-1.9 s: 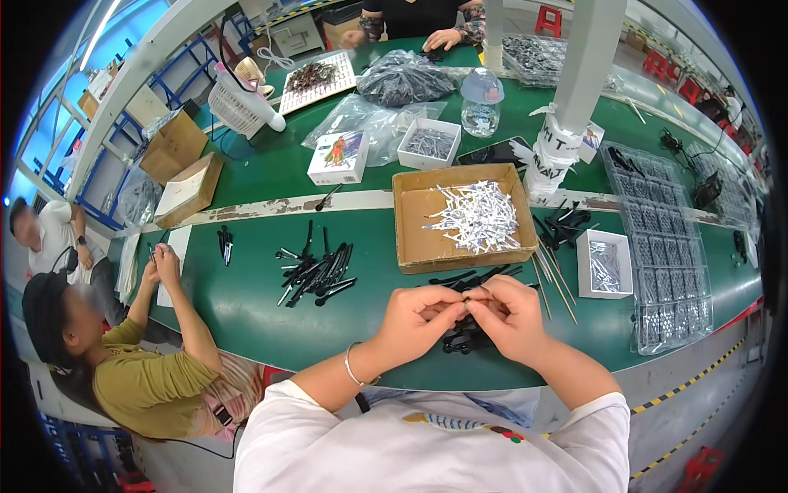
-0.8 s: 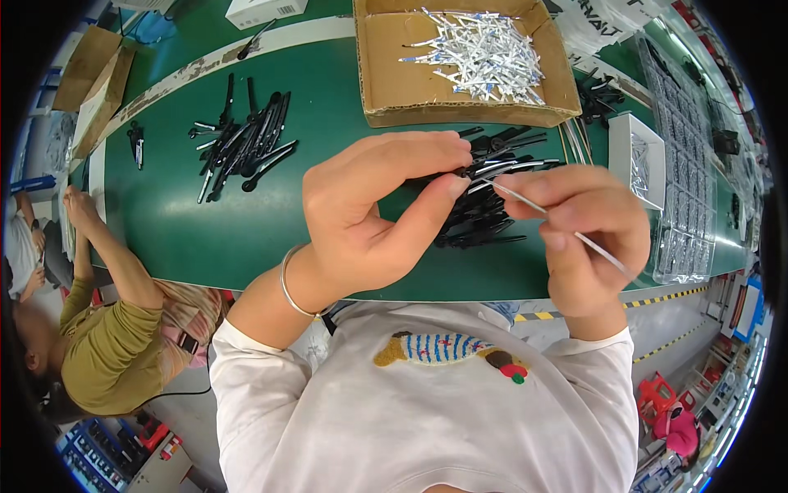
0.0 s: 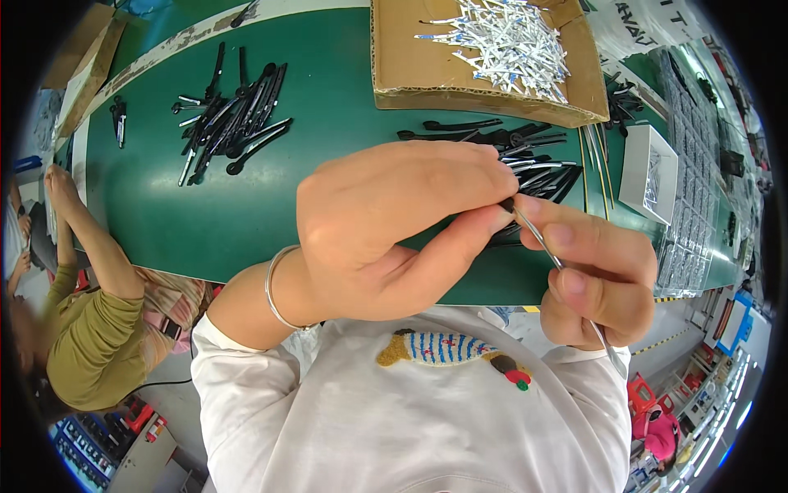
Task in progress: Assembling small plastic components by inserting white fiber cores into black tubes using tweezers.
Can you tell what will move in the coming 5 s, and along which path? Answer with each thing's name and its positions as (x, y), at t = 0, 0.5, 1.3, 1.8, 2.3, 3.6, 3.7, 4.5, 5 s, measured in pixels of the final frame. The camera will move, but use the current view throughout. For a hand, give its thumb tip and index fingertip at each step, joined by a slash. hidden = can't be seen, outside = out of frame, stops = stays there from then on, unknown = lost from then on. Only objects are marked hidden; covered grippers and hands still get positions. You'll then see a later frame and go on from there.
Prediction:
flat metal tweezers tool: (569, 281) (564, 287) (577, 288) (602, 258) (650, 239) (539, 233) (528, 227) (504, 210) (506, 203)
black plastic arm piece: (507, 205) (505, 207) (496, 209) (463, 182) (483, 177) (414, 211) (416, 210) (444, 217) (444, 209)
left hand: (465, 199)/(495, 175) (464, 208)/(495, 182) (462, 199)/(488, 181) (448, 173)/(473, 150) (449, 182)/(479, 154) (437, 204)/(466, 174) (436, 204)/(467, 175) (441, 199)/(460, 181) (451, 199)/(478, 181)
right hand: (552, 270)/(562, 269) (518, 277)/(561, 282) (542, 268)/(564, 271) (588, 256)/(587, 246) (608, 187)/(592, 180) (552, 241)/(550, 198) (543, 238)/(543, 201) (525, 223)/(540, 210) (533, 217)/(549, 208)

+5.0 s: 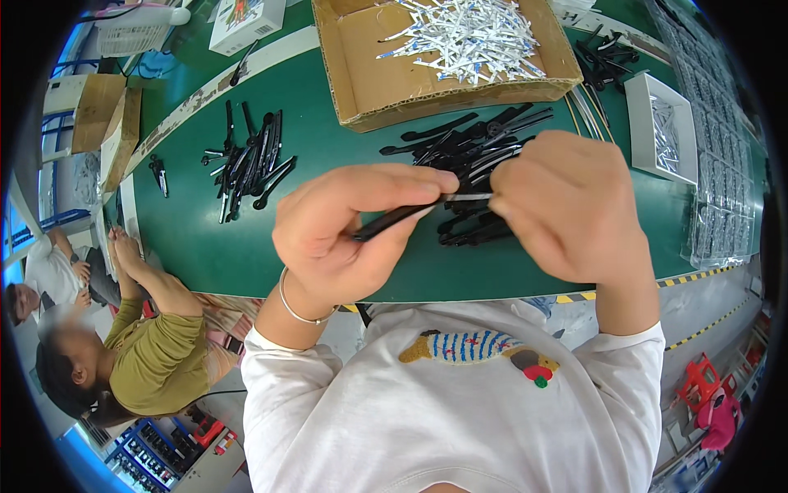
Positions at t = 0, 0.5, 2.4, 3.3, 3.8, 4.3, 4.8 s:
flat metal tweezers tool: (475, 197) (495, 163) (590, 166) hidden hidden hidden hidden
black plastic arm piece: (400, 216) (383, 231) hidden hidden hidden hidden hidden
black plastic arm piece: hidden hidden hidden (261, 211) (267, 211) (274, 232) (280, 233)
thin white strip: hidden hidden hidden (297, 200) (296, 216) (300, 219) (319, 213)
left hand: (411, 205)/(422, 185) (415, 216)/(406, 196) (212, 377)/(177, 351) (268, 211)/(256, 198) (266, 215)/(261, 199) (281, 236)/(269, 218) (290, 232)/(284, 227)
right hand: (510, 205)/(520, 194) (506, 178)/(509, 163) (555, 101)/(560, 87) (507, 153)/(511, 131) (645, 354)/(560, 240) (614, 341)/(595, 285) (520, 206)/(560, 207)

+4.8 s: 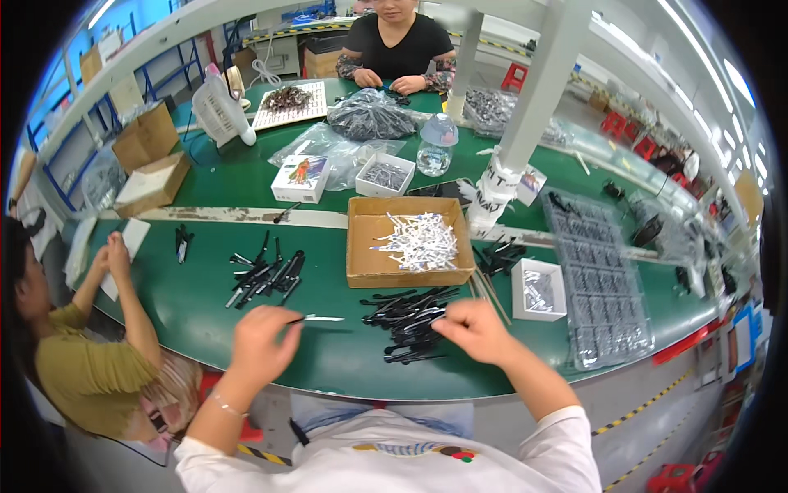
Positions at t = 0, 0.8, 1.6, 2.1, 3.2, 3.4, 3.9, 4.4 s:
flat metal tweezers tool: hidden (433, 274) hidden hidden hidden hidden (561, 256) (455, 264)
black plastic arm piece: (294, 322) (398, 288) (373, 300) (377, 298) (398, 301) (403, 303) (393, 301) (389, 278)
thin white strip: (323, 318) (420, 289) (447, 261) hidden hidden hidden hidden hidden
thin silver insert strip: hidden hidden hidden hidden hidden hidden (545, 279) (419, 288)
left hand: (299, 324)/(299, 318) (392, 291)/(395, 283) (388, 291)/(386, 285) (388, 293)/(389, 286) (384, 304)/(388, 297) (384, 303)/(389, 295) (374, 300)/(378, 293) (375, 285)/(376, 274)
right hand: (435, 327)/(458, 330) (417, 298)/(415, 282) (463, 256)/(467, 251) (461, 241)/(464, 239) (547, 280)/(550, 278) (552, 274)/(551, 268) (545, 268)/(547, 265) (436, 275)/(440, 272)

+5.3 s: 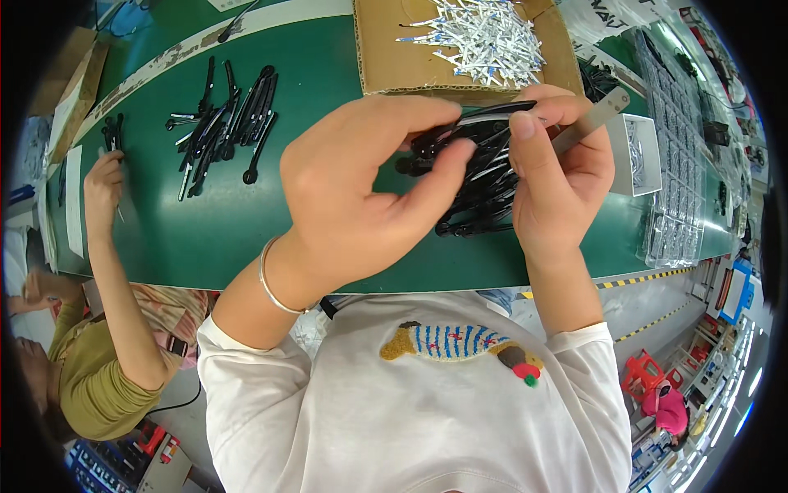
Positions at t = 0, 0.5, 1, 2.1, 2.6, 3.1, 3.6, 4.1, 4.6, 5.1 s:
flat metal tweezers tool: (579, 131) (578, 155) (594, 130) (603, 138) (559, 139) (556, 135) (581, 132) (573, 168) (596, 163) (581, 245)
black plastic arm piece: (470, 118) (475, 138) (486, 143) (509, 178) (494, 167) (492, 172) (499, 182) (485, 169) (480, 182) (482, 187)
thin silver insert strip: (490, 118) (500, 137) (501, 147) (522, 176) (506, 157) (505, 161) (508, 177) hidden hidden hidden
left hand: (439, 140)/(444, 109) (451, 150)/(453, 130) (446, 160)/(450, 136) (463, 202)/(475, 181) (473, 191)/(472, 182) (460, 193)/(461, 187) (464, 207)/(461, 201) (469, 187)/(479, 163) (452, 182)/(464, 154) (456, 187)/(471, 161)
right hand: (510, 123)/(536, 114) (500, 143)/(537, 131) (538, 154)/(538, 125) (556, 167)/(554, 143) (498, 170)/(508, 163) (506, 166)/(516, 168) (519, 173)/(519, 160) (502, 170)/(508, 156) (647, 144)/(604, 138) (565, 260)/(571, 241)

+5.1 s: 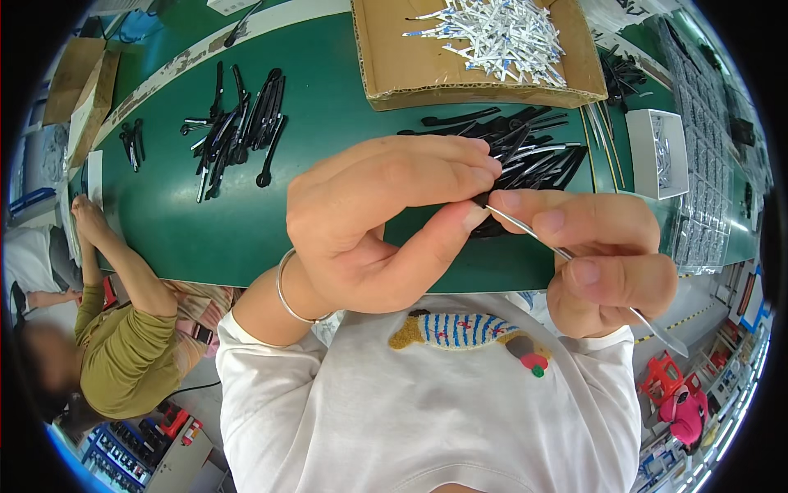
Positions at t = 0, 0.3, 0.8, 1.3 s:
flat metal tweezers tool: (581, 271) (580, 275) (597, 264) (568, 265)
right hand: (562, 287)/(570, 266) (566, 287)/(570, 264) (561, 257)/(572, 247) (553, 254)/(556, 261)

